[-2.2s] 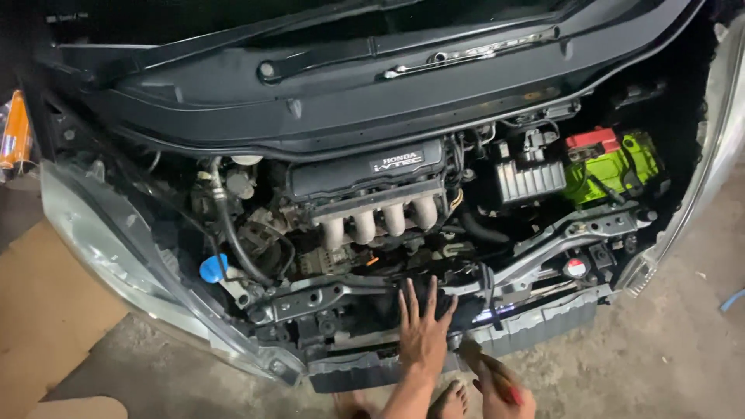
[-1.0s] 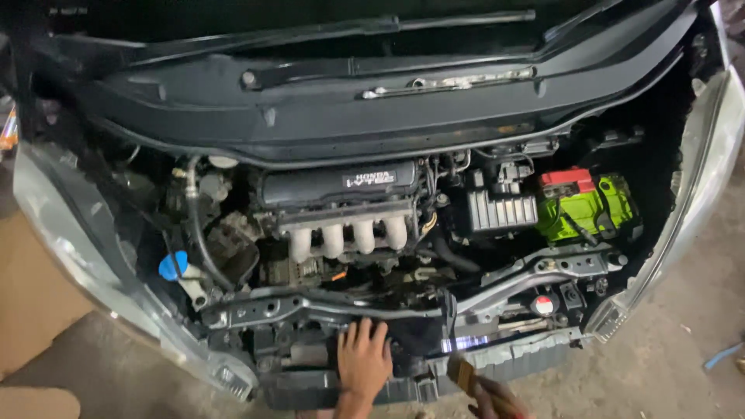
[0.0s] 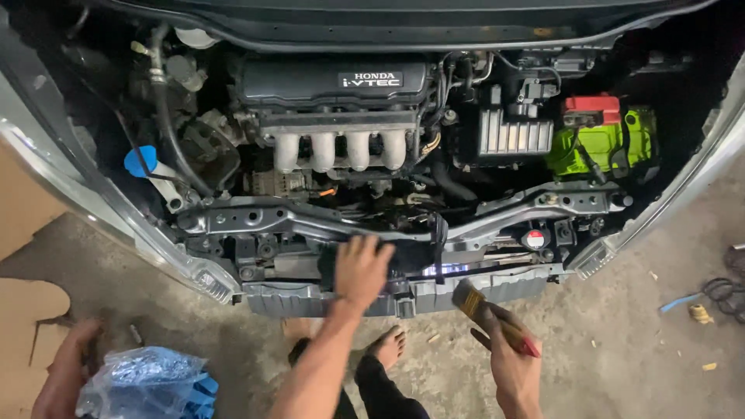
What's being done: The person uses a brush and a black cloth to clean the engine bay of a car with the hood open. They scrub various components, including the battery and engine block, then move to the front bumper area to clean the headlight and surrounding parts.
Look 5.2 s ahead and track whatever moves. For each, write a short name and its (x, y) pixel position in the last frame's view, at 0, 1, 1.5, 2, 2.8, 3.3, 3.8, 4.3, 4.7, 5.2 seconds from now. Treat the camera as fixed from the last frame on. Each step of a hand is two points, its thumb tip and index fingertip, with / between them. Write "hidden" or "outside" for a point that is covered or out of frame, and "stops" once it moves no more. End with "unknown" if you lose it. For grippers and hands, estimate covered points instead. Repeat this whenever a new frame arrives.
yellow paintbrush with red-tipped handle: (494, 319) (470, 314) (422, 290) (227, 251) (247, 214) (208, 270) (230, 278) (284, 255) (252, 247) (162, 225)
black cloth: (382, 261) (322, 237) (192, 228) (183, 221) (201, 215) (202, 218) (210, 226) (206, 227) (208, 254) (91, 220)
left hand: (382, 259)/(391, 243) (361, 229)/(350, 228) (202, 223)/(187, 219) (187, 212)/(178, 216) (207, 227)/(198, 215) (209, 219)/(192, 216) (212, 222)/(199, 214) (209, 220)/(195, 211) (207, 309)/(195, 277) (74, 229)/(66, 234)
right hand: (487, 310)/(482, 306) (462, 307)/(461, 306) (412, 285)/(420, 283) (246, 264)/(217, 259) (227, 207)/(233, 215) (173, 302)/(198, 256) (202, 301)/(231, 253) (278, 255)/(282, 254) (250, 260)/(248, 264) (152, 237)/(157, 227)

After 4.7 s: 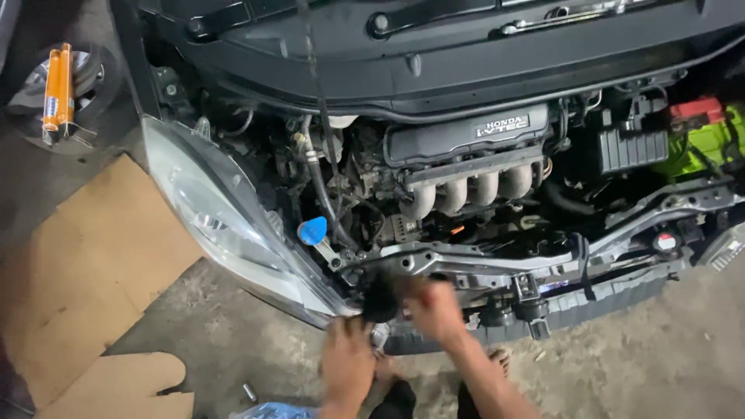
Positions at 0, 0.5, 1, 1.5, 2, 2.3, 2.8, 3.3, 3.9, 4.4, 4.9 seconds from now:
yellow paintbrush with red-tipped handle: (410, 290) (348, 283) (402, 305) (500, 308) (485, 317) (491, 309) (470, 305) (462, 270) (458, 265) (458, 265) (461, 270)
black cloth: (372, 303) (295, 288) (313, 281) (398, 247) (417, 254) (361, 243) (371, 251) (365, 250) (370, 256) (378, 279) (369, 278)
left hand: (383, 354)/(369, 325) (289, 298)/(277, 304) (335, 296)/(325, 294) (433, 260)/(438, 244) (447, 261)/(454, 240) (377, 263)/(376, 251) (383, 278)/(385, 263) (366, 272)/(370, 259) (380, 280)/(376, 271) (368, 298)/(369, 284) (362, 305)/(361, 283)
right hand: (412, 302)/(410, 306) (344, 295)/(342, 286) (396, 314)/(389, 296) (490, 307)/(496, 302) (481, 324)/(475, 307) (495, 300)/(485, 299) (462, 304)/(464, 300) (462, 279)/(457, 267) (456, 274)/(459, 261) stops

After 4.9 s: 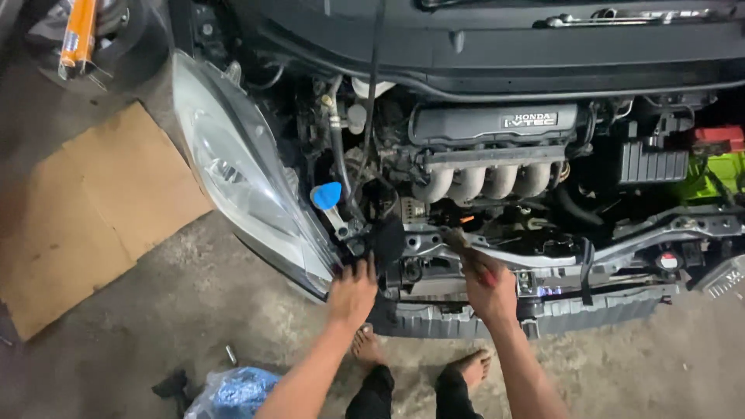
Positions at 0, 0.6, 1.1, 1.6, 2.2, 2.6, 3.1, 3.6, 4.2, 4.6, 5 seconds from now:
yellow paintbrush with red-tipped handle: (471, 258) (469, 259) (463, 285) (463, 287) (426, 311) (360, 268) (345, 268) (354, 263) (211, 170) (178, 144) (188, 151)
black cloth: (378, 254) (388, 252) (389, 245) (381, 263) (334, 306) (304, 247) (312, 250) (242, 217) (166, 108) (170, 110) (175, 118)
left hand: (368, 279)/(370, 257) (378, 271)/(378, 249) (386, 271)/(376, 245) (380, 269)/(381, 240) (321, 306)/(312, 283) (300, 264)/(308, 243) (310, 270)/(317, 252) (222, 212)/(242, 202) (149, 107)/(160, 83) (154, 101)/(172, 82) (166, 105)/(174, 80)
right hand: (463, 260)/(467, 251) (464, 273)/(470, 261) (454, 294)/(457, 296) (454, 293)/(450, 285) (420, 312)/(417, 307) (353, 277)/(353, 266) (335, 267)/(342, 261) (347, 240)/(361, 235) (201, 170)/(218, 160) (166, 153)/(179, 131) (182, 168)/(183, 142)

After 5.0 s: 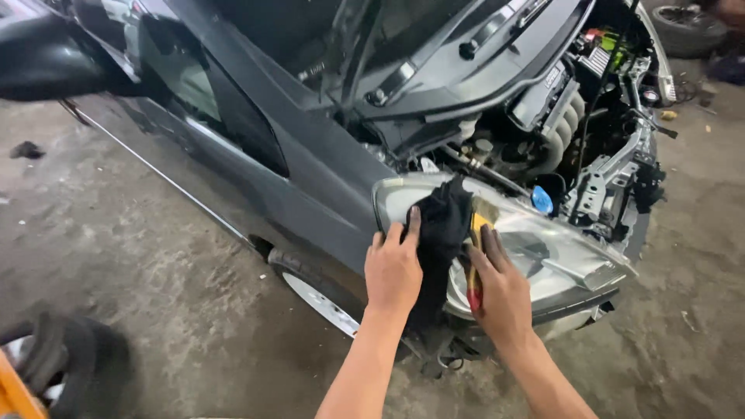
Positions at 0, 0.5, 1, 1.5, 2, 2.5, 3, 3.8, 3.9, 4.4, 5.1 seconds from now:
yellow paintbrush with red-tipped handle: (477, 250) (472, 294) (464, 356) (463, 350) (465, 359) (478, 378) (477, 374) (490, 398) (482, 387) (482, 393) (438, 376)
black cloth: (438, 239) (443, 273) (455, 298) (453, 306) (453, 300) (455, 302) (460, 311) (432, 348) (431, 347) (416, 352) (388, 344)
left hand: (406, 246)/(413, 209) (417, 287)/(418, 263) (422, 304)/(431, 287) (417, 311)/(430, 294) (418, 308)/(430, 293) (419, 312)/(430, 299) (423, 318)/(438, 308) (421, 354)/(432, 339) (418, 356)/(430, 338) (403, 349)/(412, 339) (370, 354)/(364, 345)
right hand: (475, 278)/(470, 245) (459, 305)/(467, 286) (450, 378)/(460, 346) (455, 359)/(456, 343) (457, 368)/(459, 351) (473, 385)/(469, 374) (469, 377)/(466, 367) (488, 395)/(485, 385) (479, 383)/(477, 377) (480, 386)/(475, 382) (430, 371)/(433, 365)

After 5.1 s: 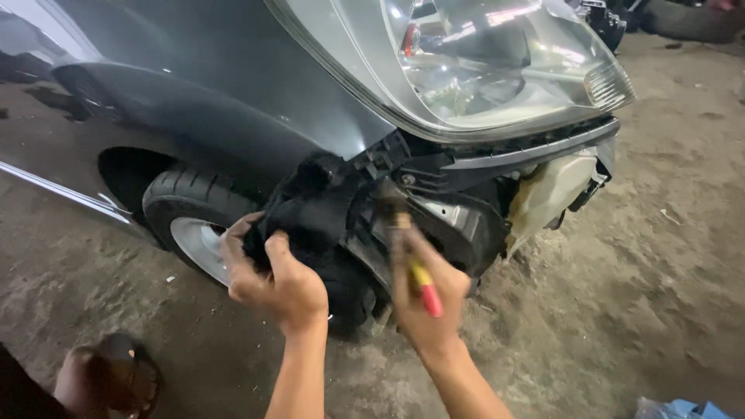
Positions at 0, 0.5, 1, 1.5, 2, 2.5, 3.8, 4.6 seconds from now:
yellow paintbrush with red-tipped handle: (410, 250) (409, 251) (487, 243) (524, 273) (483, 311) (481, 314) (483, 303) (541, 373)
black cloth: (312, 215) (327, 225) (334, 231) (348, 231) (345, 228) (341, 229) (362, 244) (444, 309)
left hand: (279, 237)/(266, 223) (297, 240)/(292, 224) (311, 238)/(305, 224) (327, 234)/(320, 217) (323, 230)/(317, 207) (320, 234)/(317, 210) (344, 241)/(333, 238) (472, 283)/(455, 290)
right hand: (394, 247)/(397, 232) (389, 244)/(386, 238) (488, 230)/(490, 236) (524, 259)/(524, 261) (475, 309)/(474, 299) (475, 303)/(472, 299) (476, 318)/(473, 308) (527, 376)/(529, 360)

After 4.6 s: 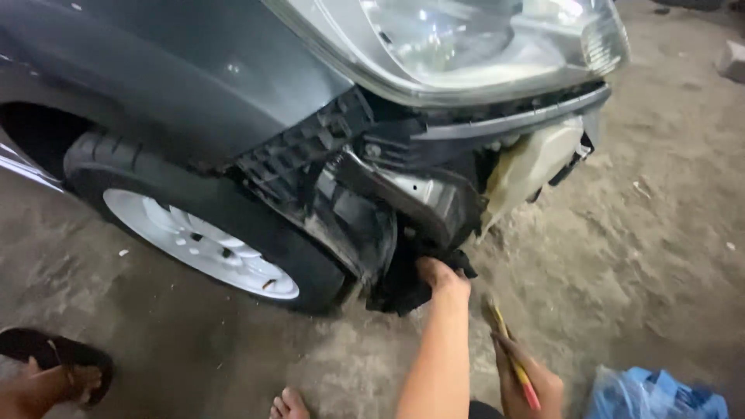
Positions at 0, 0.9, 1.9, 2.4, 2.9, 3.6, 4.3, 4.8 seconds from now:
yellow paintbrush with red-tipped handle: (510, 347) (495, 350) (505, 307) (381, 227) (367, 232) (401, 228) (417, 212) (447, 244)
black cloth: (417, 279) (430, 219) (400, 218) (177, 232) (255, 217) (257, 203) (266, 201) (416, 133)
left hand: (446, 253)/(429, 259) (400, 195)/(414, 168) (414, 184)/(385, 223) (155, 213)/(157, 250) (263, 214)/(251, 247) (264, 212)/(257, 246) (281, 208)/(262, 224) (372, 157)/(368, 161)
right hand: (496, 349)/(499, 334) (485, 350)/(489, 344) (495, 300)/(498, 292) (368, 230)/(363, 188) (353, 223)/(349, 209) (397, 223)/(393, 204) (414, 211)/(405, 192) (450, 240)/(444, 230)

